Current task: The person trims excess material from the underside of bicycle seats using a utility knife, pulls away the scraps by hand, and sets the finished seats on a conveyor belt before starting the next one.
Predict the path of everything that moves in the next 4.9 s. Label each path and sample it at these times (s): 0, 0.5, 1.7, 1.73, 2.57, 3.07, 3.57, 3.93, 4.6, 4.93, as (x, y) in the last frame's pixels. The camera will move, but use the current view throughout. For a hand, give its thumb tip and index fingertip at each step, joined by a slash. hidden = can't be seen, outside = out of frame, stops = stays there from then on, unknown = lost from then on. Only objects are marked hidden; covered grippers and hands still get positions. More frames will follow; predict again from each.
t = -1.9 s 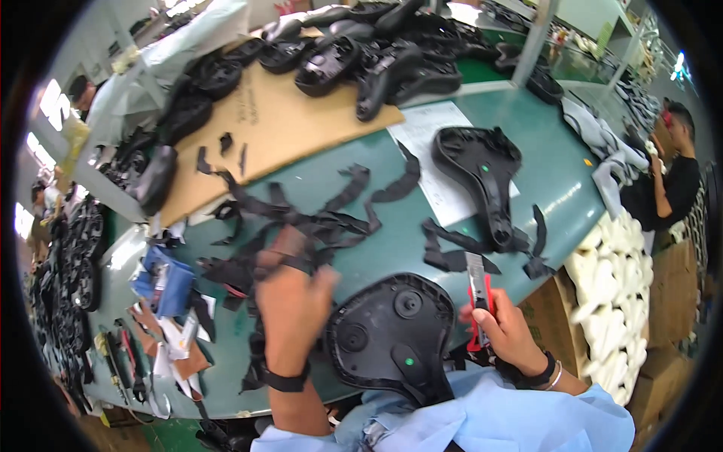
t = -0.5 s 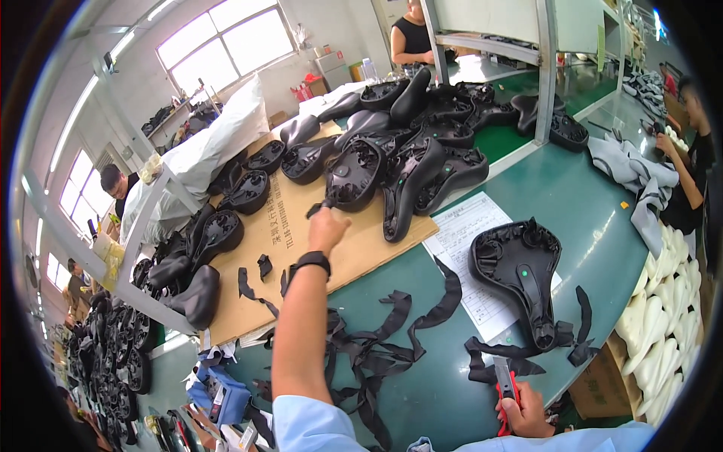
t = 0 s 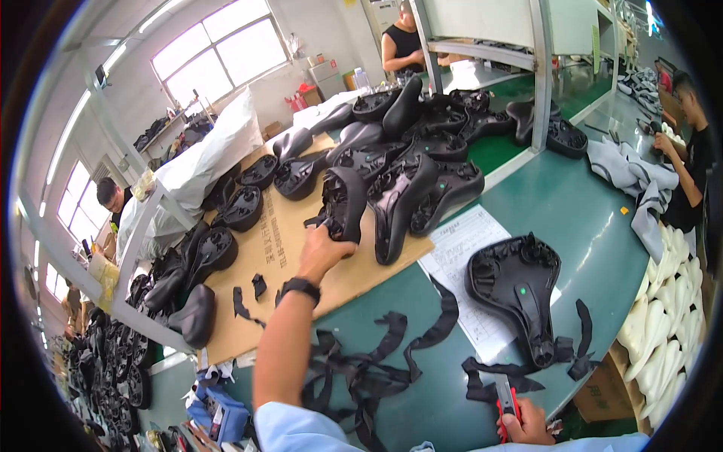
red utility knife: (507, 407) (505, 384) (521, 430) (509, 424) (505, 423) (475, 427) (470, 413) (451, 410) (485, 392) (494, 411)
black bicycle seat: (343, 206) (421, 419) outside outside outside outside outside outside outside outside
black trim strip: hidden hidden hidden hidden (422, 421) (382, 436) (341, 400) (374, 439) outside (374, 417)
left hand: (354, 251)/(338, 237) (359, 448)/(357, 442) outside outside (452, 440)/(418, 451) (369, 431)/(395, 436) (364, 391)/(361, 377) (395, 425)/(392, 421) outside (377, 447)/(369, 431)
right hand: (506, 415)/(507, 407) (503, 395)/(502, 382) outside/(513, 415) (492, 451)/(514, 403) (506, 438)/(502, 407) (495, 441)/(483, 418) (491, 419)/(469, 402) (479, 418)/(449, 405) (500, 400)/(465, 403) (523, 417)/(496, 401)

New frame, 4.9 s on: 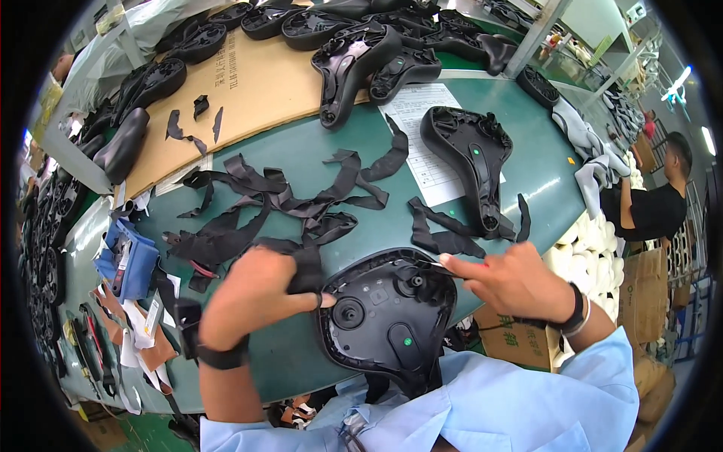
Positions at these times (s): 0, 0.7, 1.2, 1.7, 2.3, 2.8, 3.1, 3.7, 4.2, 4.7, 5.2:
red utility knife: (445, 267) (463, 329) (438, 262) (457, 258) (483, 247) (445, 267) (449, 275) (421, 241) (459, 254) (418, 275) (409, 257)
black bicycle seat: (390, 319) (398, 320) (372, 314) hidden hidden hidden hidden hidden hidden hidden hidden
black bicycle seat: (352, 66) (352, 66) (352, 66) (352, 66) (395, 253) (357, 317) (370, 298) (346, 330) (371, 326) (385, 311) (347, 291)
black trim strip: (299, 266) (150, 353) (229, 287) hidden hidden hidden hidden hidden hidden hidden hidden
black trim strip: hidden hidden hidden hidden hidden hidden hidden hidden (358, 261) (341, 251) (277, 216)
left hand: (303, 308)/(292, 286) (103, 343)/(123, 302) (317, 278)/(282, 288) (270, 95)/(264, 105) (304, 292)/(311, 223) (315, 269)/(306, 265) (322, 249)/(311, 256) (290, 305)/(274, 294) (383, 269)/(370, 266) (343, 252)/(355, 255) (291, 206)/(300, 206)
right hand: (475, 283)/(451, 252) (464, 357)/(466, 312) (421, 300)/(442, 235) (446, 273)/(449, 253) (469, 255)/(474, 236) (448, 283)/(442, 248) (458, 293)/(425, 274) (422, 270)/(435, 215) (444, 291)/(448, 236) (437, 299)/(424, 262) (433, 275)/(412, 250)

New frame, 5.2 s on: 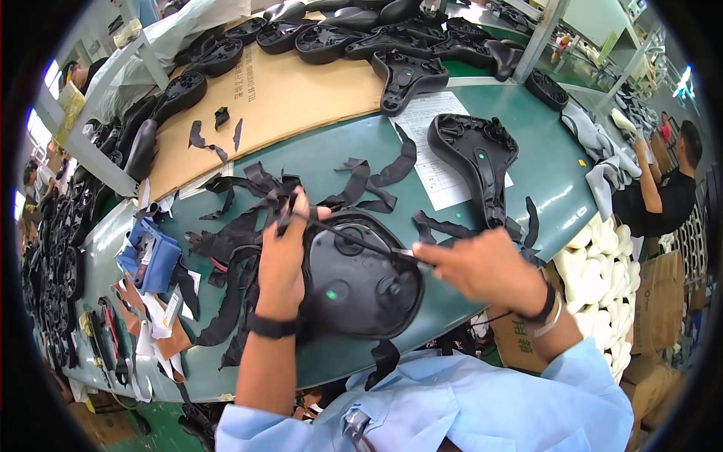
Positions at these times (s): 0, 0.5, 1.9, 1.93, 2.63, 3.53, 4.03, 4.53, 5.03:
red utility knife: (416, 255) (471, 279) (446, 272) (439, 271) (415, 270) (474, 271) (464, 235) (449, 273) (446, 332)
black bicycle seat: (352, 280) (380, 306) (342, 267) (344, 264) (349, 266) hidden hidden hidden hidden
black bicycle seat: (408, 76) (408, 76) (408, 76) (408, 76) (408, 76) (434, 71) (407, 263) (356, 301) (351, 323)
black trim strip: (296, 215) (129, 291) (249, 337) (249, 337) hidden hidden hidden hidden hidden
left hand: (308, 205)/(317, 207) (168, 305)/(173, 268) (394, 277)/(380, 291) (392, 278)/(380, 291) (309, 232)/(284, 244) (415, 104)/(394, 102) (315, 285)/(331, 233) (332, 242)/(322, 257) (312, 281)/(302, 293)
right hand: (439, 273)/(418, 248) (480, 294)/(455, 267) (446, 283)/(449, 237) (443, 291)/(438, 247) (422, 292)/(421, 259) (465, 273)/(467, 263) (460, 249)/(462, 226) (450, 288)/(426, 261) (452, 355)/(449, 312)

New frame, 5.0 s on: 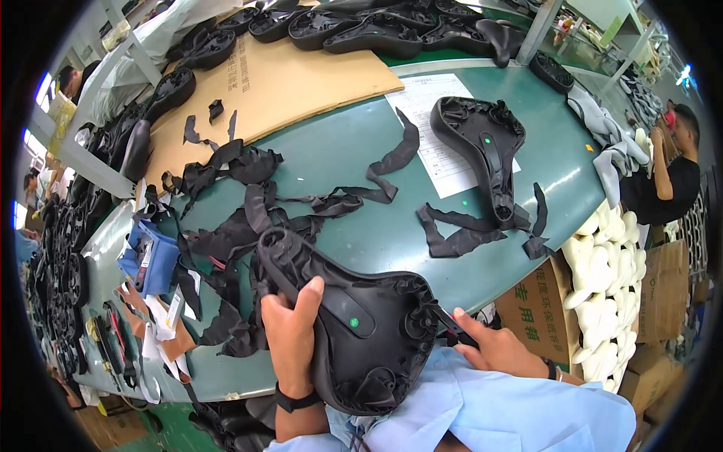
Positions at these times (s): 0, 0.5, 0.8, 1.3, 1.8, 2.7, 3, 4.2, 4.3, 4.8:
red utility knife: (454, 327) (439, 208) (458, 234) (447, 279) (432, 250) (427, 249) (411, 243) (451, 265) (479, 278) (502, 250)
black bicycle seat: (356, 328) (375, 311) (396, 302) (400, 277) (376, 268) (355, 270) (347, 274) (387, 342) (398, 338) (368, 305)
black trim strip: hidden hidden (375, 249) (310, 262) (335, 193) (298, 219) (307, 232) (391, 211) (355, 170) hidden
left hand: (314, 281)/(304, 293) (341, 299)/(310, 284) (407, 265)/(388, 273) (293, 246)/(316, 259) (366, 191)/(348, 217) (343, 243)/(318, 246) (332, 227)/(321, 230) (411, 242)/(412, 243) (371, 177)/(377, 177) (332, 248)/(307, 263)
right hand: (460, 350)/(457, 306) (429, 250)/(430, 187) (458, 271)/(449, 214) (466, 301)/(455, 265) (445, 276)/(435, 242) (449, 270)/(428, 237) (436, 266)/(413, 235) (472, 283)/(452, 259) (480, 300)/(464, 269) (493, 268)/(497, 241)

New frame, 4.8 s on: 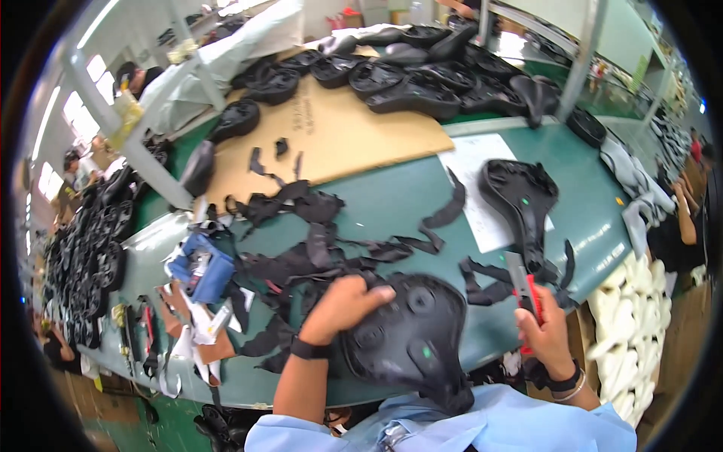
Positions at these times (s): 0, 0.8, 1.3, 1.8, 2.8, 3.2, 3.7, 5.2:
red utility knife: (528, 297) (558, 241) (552, 251) (493, 279) (505, 333) (468, 288) (509, 269) (452, 281)
black bicycle seat: (521, 201) (521, 201) (496, 199) (429, 310) (400, 334) (415, 338) (433, 333) (446, 342)
pile of black trim scraps: (299, 249) (483, 350) hidden hidden hidden hidden hidden hidden
black trim strip: hidden hidden hidden hidden (474, 307) (438, 326) (455, 274) (363, 313)
left hand: (379, 285)/(353, 296) (506, 392)/(514, 359) (466, 222)/(448, 224) (377, 284)/(360, 295) (356, 319)/(348, 319) (369, 337)/(354, 322) (468, 312)/(435, 305) (374, 296)/(392, 295)
right hand: (518, 313)/(524, 289) (552, 246)/(553, 234) (545, 261)/(539, 249) (490, 292)/(487, 278) (481, 365)/(490, 323) (456, 313)/(462, 258) (483, 299)/(495, 259) (475, 280)/(449, 270)

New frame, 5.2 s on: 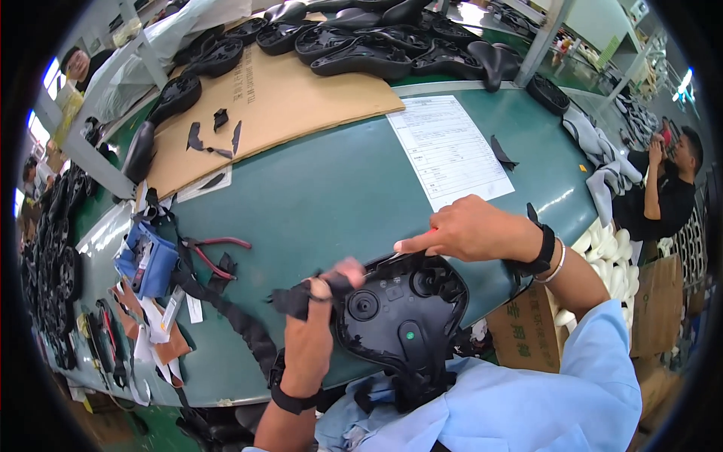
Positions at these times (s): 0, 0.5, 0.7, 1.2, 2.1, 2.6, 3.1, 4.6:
red utility knife: (404, 251) (450, 265) (433, 264) (462, 273) (436, 225) (414, 286) (409, 266) (459, 255)
black bicycle seat: (403, 322) (398, 318) (389, 328) (385, 304) (340, 271) (347, 260) (359, 278) hidden
black bicycle seat: (361, 60) (361, 60) (361, 60) (361, 60) (361, 60) (361, 60) (361, 60) (343, 284)
black trim strip: (305, 296) (327, 255) (379, 265) (274, 197) (247, 348) (247, 348) hidden hidden
left hand: (317, 275)/(339, 272) (356, 278)/(347, 263) (401, 292)/(403, 280) (294, 199)/(302, 218) (402, 269)/(374, 280) (383, 268)/(376, 275) (302, 236)/(278, 251) (323, 229)/(329, 235)
right hand: (431, 248)/(400, 239) (479, 282)/(450, 252) (460, 276)/(429, 253) (480, 293)/(447, 266) (436, 240)/(448, 192) (434, 311)/(418, 272) (418, 282)/(413, 256) (463, 271)/(455, 234)

